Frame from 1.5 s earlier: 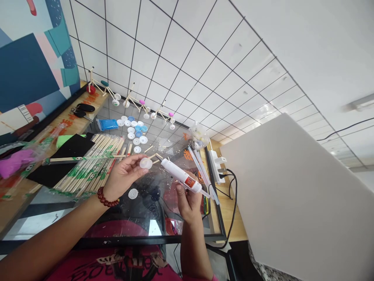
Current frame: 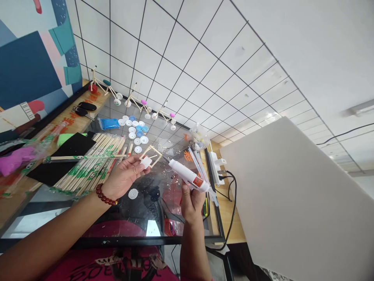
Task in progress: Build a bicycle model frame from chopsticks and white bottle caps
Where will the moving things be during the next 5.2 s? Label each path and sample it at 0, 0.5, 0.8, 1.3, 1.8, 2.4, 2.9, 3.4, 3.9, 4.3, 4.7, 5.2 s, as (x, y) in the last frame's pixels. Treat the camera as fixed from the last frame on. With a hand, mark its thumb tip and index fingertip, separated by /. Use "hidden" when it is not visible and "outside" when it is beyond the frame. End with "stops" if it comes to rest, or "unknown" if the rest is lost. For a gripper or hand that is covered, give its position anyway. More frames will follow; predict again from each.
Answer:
left hand: (145, 164)/(142, 161) (145, 164)/(143, 161) (145, 164)/(143, 161) (145, 164)/(144, 160) (147, 167)/(143, 160) (144, 164)/(147, 160) (144, 163)/(150, 160) (145, 166)/(147, 159) stops

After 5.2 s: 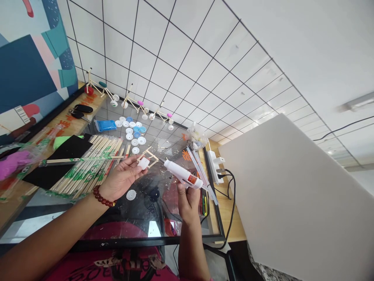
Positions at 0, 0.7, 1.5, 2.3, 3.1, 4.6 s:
white hot glue gun: (183, 174) (184, 174) (189, 155) (183, 154) stops
chopstick frame with white bottle cap wheel: (147, 161) (146, 160) (146, 160) (146, 160) (154, 170) (153, 167)
left hand: (143, 166)/(142, 158) (142, 165)/(142, 157) (142, 166)/(139, 162) (141, 166)/(138, 162) (152, 173)/(149, 168) (150, 171)/(148, 166)
right hand: (178, 185)/(179, 176) (180, 183)/(177, 178) (185, 159)/(185, 158) (178, 159)/(182, 158) (173, 170)/(167, 169) (184, 169)/(181, 165)

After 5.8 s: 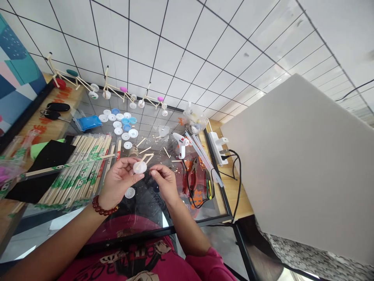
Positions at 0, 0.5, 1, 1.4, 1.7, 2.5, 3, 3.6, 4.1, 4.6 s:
chopstick frame with white bottle cap wheel: (143, 164) (144, 165) (153, 163) (149, 167) (147, 165) (145, 161) (149, 165) (157, 160) (152, 164) (145, 162)
left hand: (144, 174)/(136, 164) (141, 175)/(141, 174) (143, 177)/(140, 160) (150, 173)/(148, 165) (149, 173)/(145, 165) (143, 167)/(142, 160) (148, 172)/(146, 160) (139, 164)/(136, 155) (146, 173)/(144, 160) (146, 171)/(138, 161)
right hand: (149, 172)/(150, 171) (145, 175)/(147, 173) (155, 168)/(155, 172) (152, 170)/(152, 173) (159, 169)/(156, 168) (158, 169)/(157, 173) (152, 171)/(152, 171) (157, 166)/(157, 169) (153, 170)/(154, 172) (145, 174)/(146, 170)

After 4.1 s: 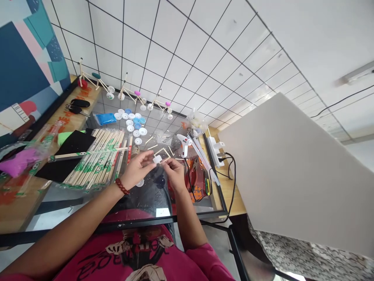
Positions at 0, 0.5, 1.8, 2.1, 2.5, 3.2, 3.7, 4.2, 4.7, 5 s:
chopstick frame with white bottle cap wheel: (161, 157) (155, 155) (149, 149) (151, 151) (152, 152) (147, 145) (151, 150) (154, 142) (131, 134) (146, 144)
left hand: (157, 164)/(154, 153) (157, 162)/(149, 154) (146, 152)/(150, 152) (148, 153)/(150, 153) (150, 155)/(150, 154) (146, 149)/(146, 148) (152, 154)/(146, 149) (154, 146)/(149, 142) (135, 139)/(129, 135) (144, 149)/(142, 145)
right hand: (162, 162)/(162, 165) (155, 165)/(155, 163) (169, 173)/(171, 168) (152, 166)/(154, 158) (166, 163)/(162, 163) (175, 171)/(173, 173) (156, 158)/(153, 159) (174, 158)/(177, 149) (188, 158)/(187, 160) (171, 164)/(172, 160)

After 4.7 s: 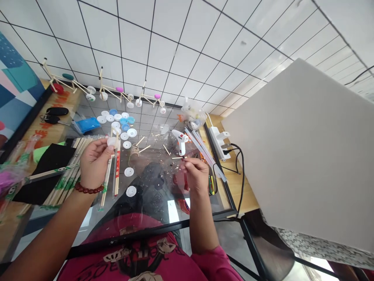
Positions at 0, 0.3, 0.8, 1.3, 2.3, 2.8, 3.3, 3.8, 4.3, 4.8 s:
chopstick frame with white bottle cap wheel: (113, 141) (134, 149) (139, 151) (139, 153) (138, 152) (137, 157) (138, 156) (146, 129) (144, 126) (140, 137)
left hand: (118, 146)/(112, 142) (131, 155)/(128, 152) (135, 157)/(133, 151) (137, 163)/(134, 157) (123, 155)/(122, 152) (120, 155)/(120, 149) (126, 159)/(127, 154) (127, 158)/(129, 154) (127, 159)/(130, 154) (126, 156)/(127, 152)
right hand: (182, 162)/(181, 162) (164, 168)/(165, 164) (151, 168)/(150, 167) (139, 160)/(140, 161) (142, 156)/(141, 158) (142, 160)/(141, 162) (143, 160)/(142, 162) (150, 131)/(149, 133) (148, 130)/(146, 131) (144, 139)/(144, 142)

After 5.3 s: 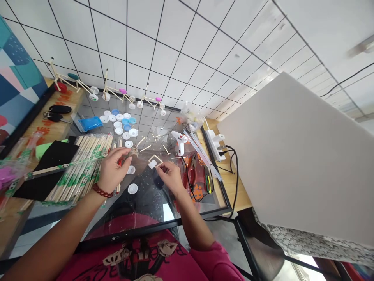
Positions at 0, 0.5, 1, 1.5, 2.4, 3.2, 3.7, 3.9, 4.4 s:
chopstick frame with white bottle cap wheel: (155, 162) (150, 165) (149, 168) (145, 165) (148, 167) (147, 168) (147, 170) (149, 168) (146, 171)
left hand: (130, 157)/(132, 152) (135, 161)/(137, 155) (147, 178)/(149, 161) (149, 177)/(147, 167) (151, 176)/(148, 167) (150, 179)/(144, 170) (148, 181)/(145, 171) (148, 174)/(150, 165) (147, 175)/(149, 167)
right hand: (158, 168)/(156, 171) (153, 171)/(152, 174) (152, 172)/(153, 177) (147, 178)/(148, 169) (145, 176)/(146, 170) (144, 178)/(146, 173) (144, 179)/(146, 173) (146, 175)/(147, 168) (145, 178)/(144, 171)

